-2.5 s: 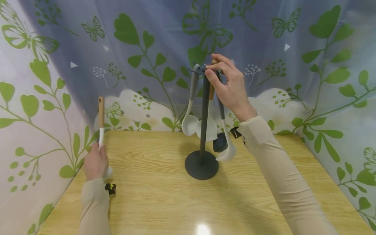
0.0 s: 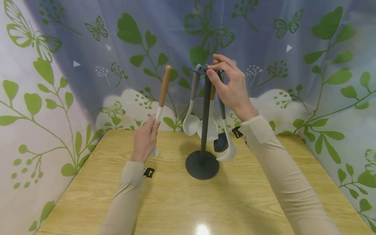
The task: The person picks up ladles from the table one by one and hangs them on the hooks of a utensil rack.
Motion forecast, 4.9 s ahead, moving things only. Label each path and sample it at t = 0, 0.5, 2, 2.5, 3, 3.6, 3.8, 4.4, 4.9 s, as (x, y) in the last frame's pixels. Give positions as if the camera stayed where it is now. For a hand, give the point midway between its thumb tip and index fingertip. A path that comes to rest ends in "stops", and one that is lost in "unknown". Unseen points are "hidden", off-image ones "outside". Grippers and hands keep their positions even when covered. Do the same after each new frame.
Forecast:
white ladle with wooden handle: (160, 110) (165, 108) (180, 110) (181, 107) (186, 107) (190, 107) stops
left hand: (161, 121) (166, 117) (178, 121) (179, 118) (183, 116) (187, 117) (186, 119) (182, 124) (173, 131)

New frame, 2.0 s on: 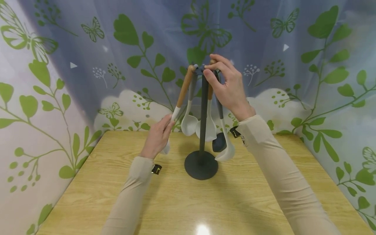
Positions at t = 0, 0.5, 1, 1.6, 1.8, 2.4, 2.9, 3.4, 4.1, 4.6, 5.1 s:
white ladle with wooden handle: (177, 110) (178, 108) (183, 107) (187, 107) stops
left hand: (176, 122) (177, 119) (181, 116) (185, 118) (184, 119) (180, 124) (171, 132) (166, 134) (161, 135) (158, 137) (157, 138)

